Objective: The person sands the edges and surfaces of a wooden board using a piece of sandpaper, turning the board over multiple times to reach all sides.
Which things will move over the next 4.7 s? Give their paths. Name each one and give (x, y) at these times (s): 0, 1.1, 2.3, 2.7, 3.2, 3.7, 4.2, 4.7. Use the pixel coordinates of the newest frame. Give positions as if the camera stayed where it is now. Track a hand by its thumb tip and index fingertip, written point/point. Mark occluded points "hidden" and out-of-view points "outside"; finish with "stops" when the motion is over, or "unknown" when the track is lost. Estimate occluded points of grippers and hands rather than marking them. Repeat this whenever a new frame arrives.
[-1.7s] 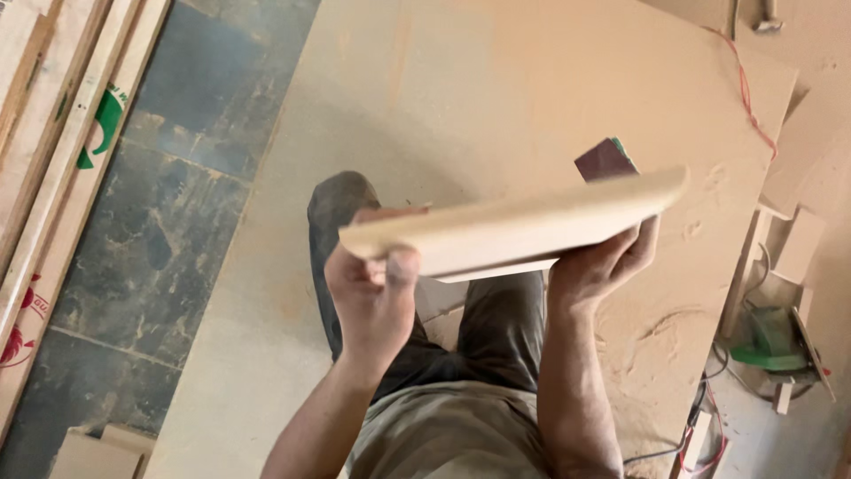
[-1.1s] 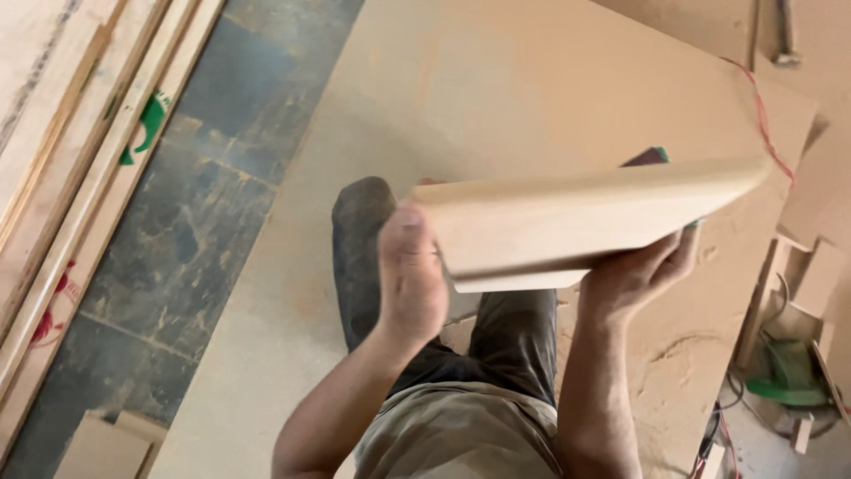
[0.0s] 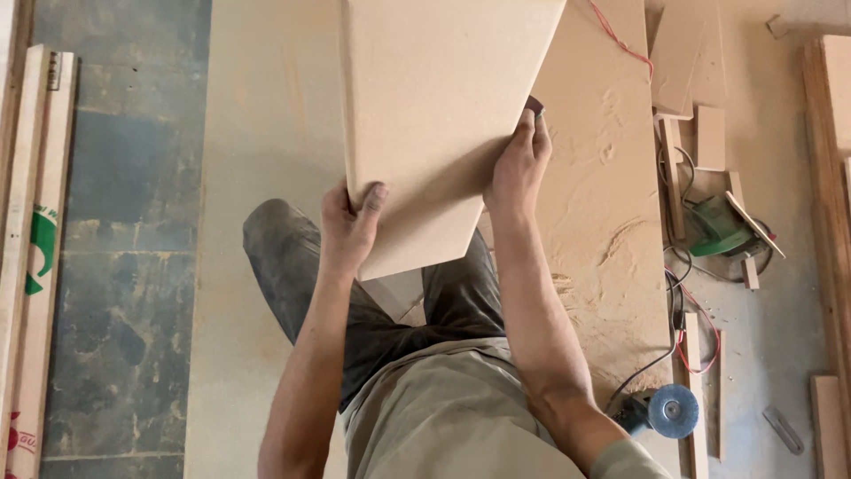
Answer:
light wooden board: (432, 120) (305, 152) (382, 157) (384, 161) (371, 160) (380, 154) (381, 156) (373, 151)
dark folded sandpaper: (533, 106) (458, 113) (413, 144) (409, 154) (386, 133) (395, 142) (392, 131) (388, 119)
left hand: (382, 190)/(380, 198) (400, 130)/(417, 99) (376, 155)/(368, 134) (382, 158)/(364, 140) (373, 147)/(354, 141) (365, 125)/(372, 149) (366, 135)/(371, 149) (362, 138)/(376, 146)
right hand: (529, 112)/(510, 98) (457, 118)/(441, 118) (414, 157)/(416, 129) (409, 160)/(409, 130) (402, 155)/(400, 125) (395, 162)/(402, 134) (397, 164)/(404, 132) (396, 160)/(402, 123)

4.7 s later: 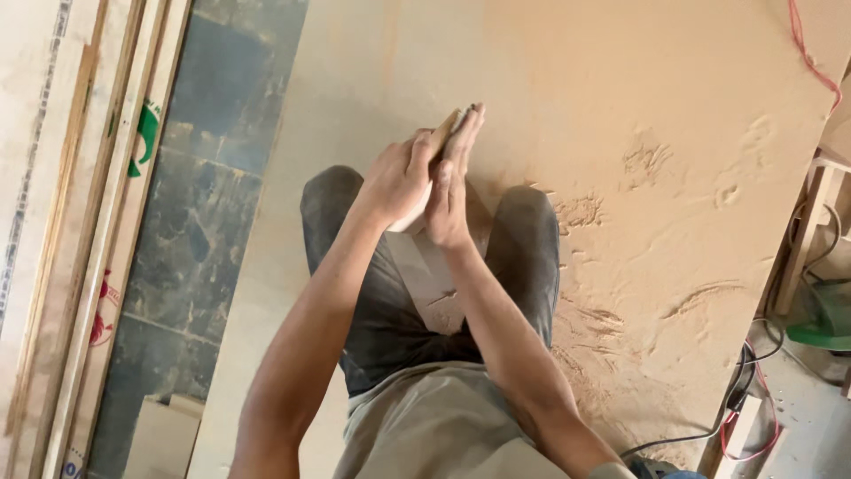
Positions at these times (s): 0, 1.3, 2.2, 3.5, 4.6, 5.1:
light wooden board: (433, 153) (446, 157) (434, 148) (436, 142) (454, 154) (437, 150)
dark folded sandpaper: (459, 122) hidden (464, 130) (449, 97) (486, 124) (458, 91)
left hand: (422, 140)/(440, 145) (435, 154)/(430, 146) (426, 141)/(425, 138) (439, 149)/(437, 140) stops
right hand: (453, 173)/(475, 127) (468, 153)/(463, 125) (453, 162)/(471, 126) (467, 152)/(459, 111) (481, 158)/(485, 116) (472, 168)/(475, 118)

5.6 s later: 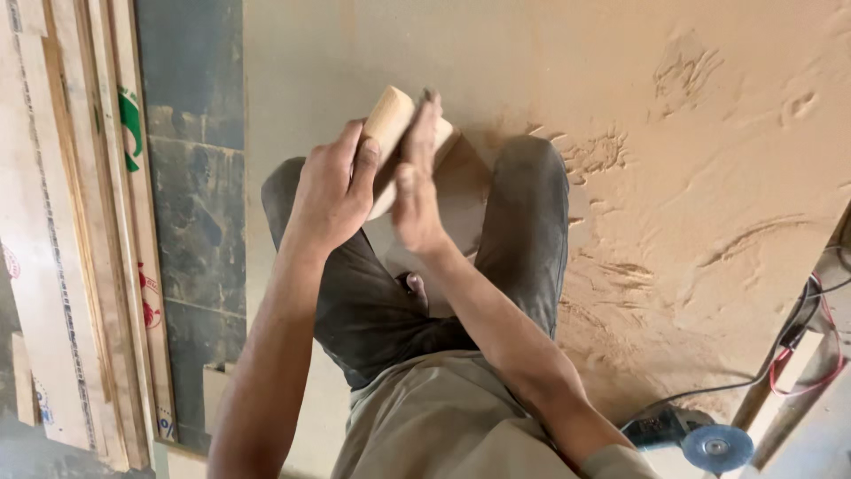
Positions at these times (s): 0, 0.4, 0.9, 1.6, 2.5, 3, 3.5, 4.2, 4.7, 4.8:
light wooden board: (386, 144) (382, 146) (387, 149) (384, 137) (382, 144) (391, 145) (296, 230) (193, 356) (158, 390) (153, 400)
dark folded sandpaper: (425, 104) (409, 95) (406, 90) (409, 95) (389, 86) (433, 122) (427, 176) (401, 343) (403, 343) (394, 356)
left hand: (373, 132)/(377, 126) (376, 150)/(378, 146) (376, 147)/(381, 134) (376, 148)/(379, 143) (373, 139)/(376, 130) (379, 152)/(359, 140) (213, 271)/(184, 257) (2, 411)/(33, 338) outside outside
right hand: (413, 161)/(433, 98) (405, 178)/(427, 116) (420, 159)/(424, 98) (406, 180)/(432, 118) (416, 143)/(404, 92) (432, 152)/(433, 111) (397, 201)/(399, 171) (356, 337)/(364, 304) (360, 330)/(364, 298) (350, 345)/(352, 311)

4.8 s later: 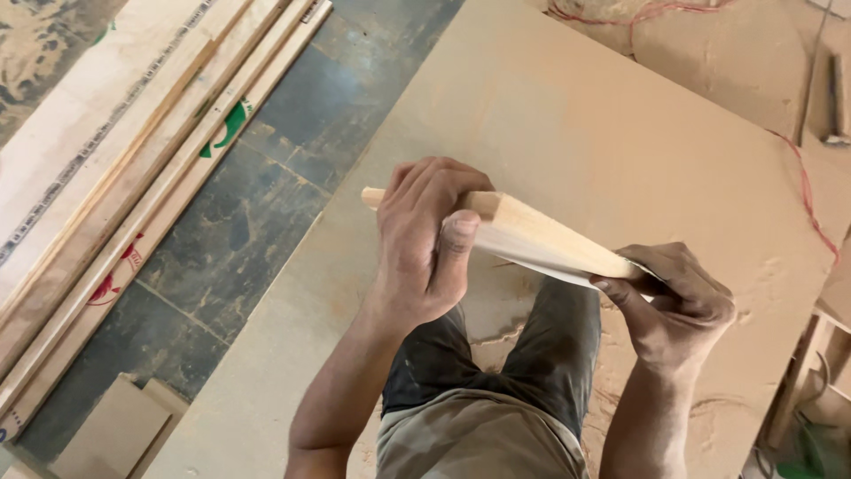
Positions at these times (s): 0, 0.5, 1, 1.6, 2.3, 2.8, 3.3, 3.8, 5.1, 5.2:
light wooden board: (525, 239) (531, 235) (550, 221) (557, 190) (535, 237) (528, 228) (520, 229) (537, 230) (544, 215) (548, 213)
dark folded sandpaper: (648, 279) (643, 273) (649, 246) (631, 211) (619, 233) hidden hidden hidden (490, 185) (504, 186)
left hand: (476, 208)/(483, 196) (539, 221)/(492, 188) (576, 170)/(548, 137) (513, 193)/(511, 178) (497, 233)/(496, 213) (490, 234)/(491, 219) (493, 233)/(494, 217) (491, 233)/(493, 217) (475, 218)/(484, 205) (472, 220)/(476, 211)
right hand: (597, 276)/(625, 247) (594, 273)/(624, 245) (608, 252)/(624, 234) (629, 215)/(627, 208) (618, 254)/(624, 226) (525, 248)/(506, 202) (537, 242)/(530, 195) (497, 250)/(488, 203) (454, 235)/(488, 193) (489, 227)/(496, 196)

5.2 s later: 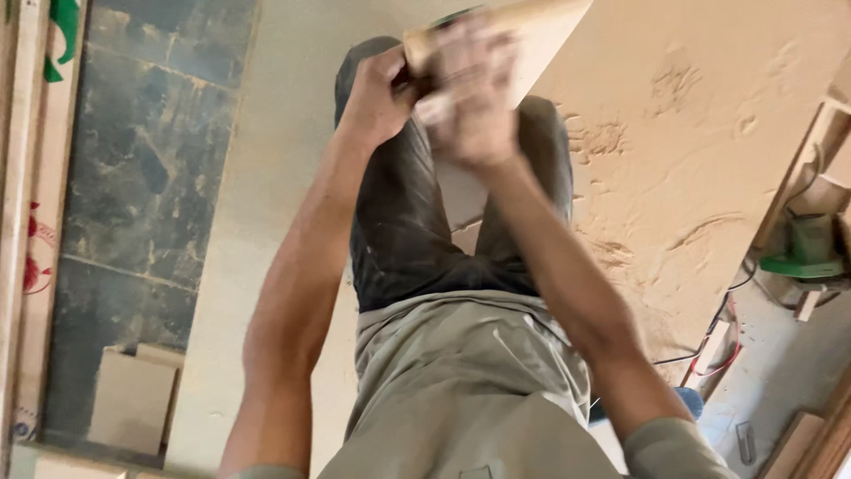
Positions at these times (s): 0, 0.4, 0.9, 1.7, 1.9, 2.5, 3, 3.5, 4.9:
light wooden board: (519, 47) (470, 68) (502, 56) (505, 59) (470, 70) (472, 71) (467, 76) (467, 79) hidden
dark folded sandpaper: (452, 20) (437, 22) (414, 24) (404, 40) hidden hidden hidden outside hidden
left hand: (419, 83)/(422, 68) (431, 83)/(428, 60) (423, 65)/(438, 58) (436, 87)/(438, 67) (442, 90)/(438, 61) (440, 85)/(434, 65) (435, 87)/(431, 66) (432, 94)/(430, 63) unknown
right hand: (444, 88)/(444, 38) (490, 46)/outside (405, 101)/(433, 31) (403, 114)/(421, 46) (462, 82)/(486, 21) (483, 96)/(460, 23) (502, 83)/(520, 3) (507, 90)/(528, 10) unknown

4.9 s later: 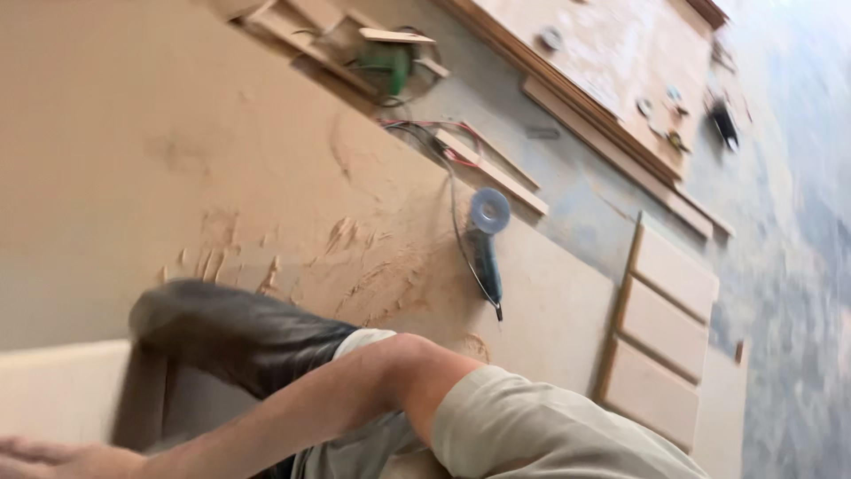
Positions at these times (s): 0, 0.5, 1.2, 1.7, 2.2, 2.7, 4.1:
light wooden board: hidden hidden (56, 457) (28, 418) outside outside outside

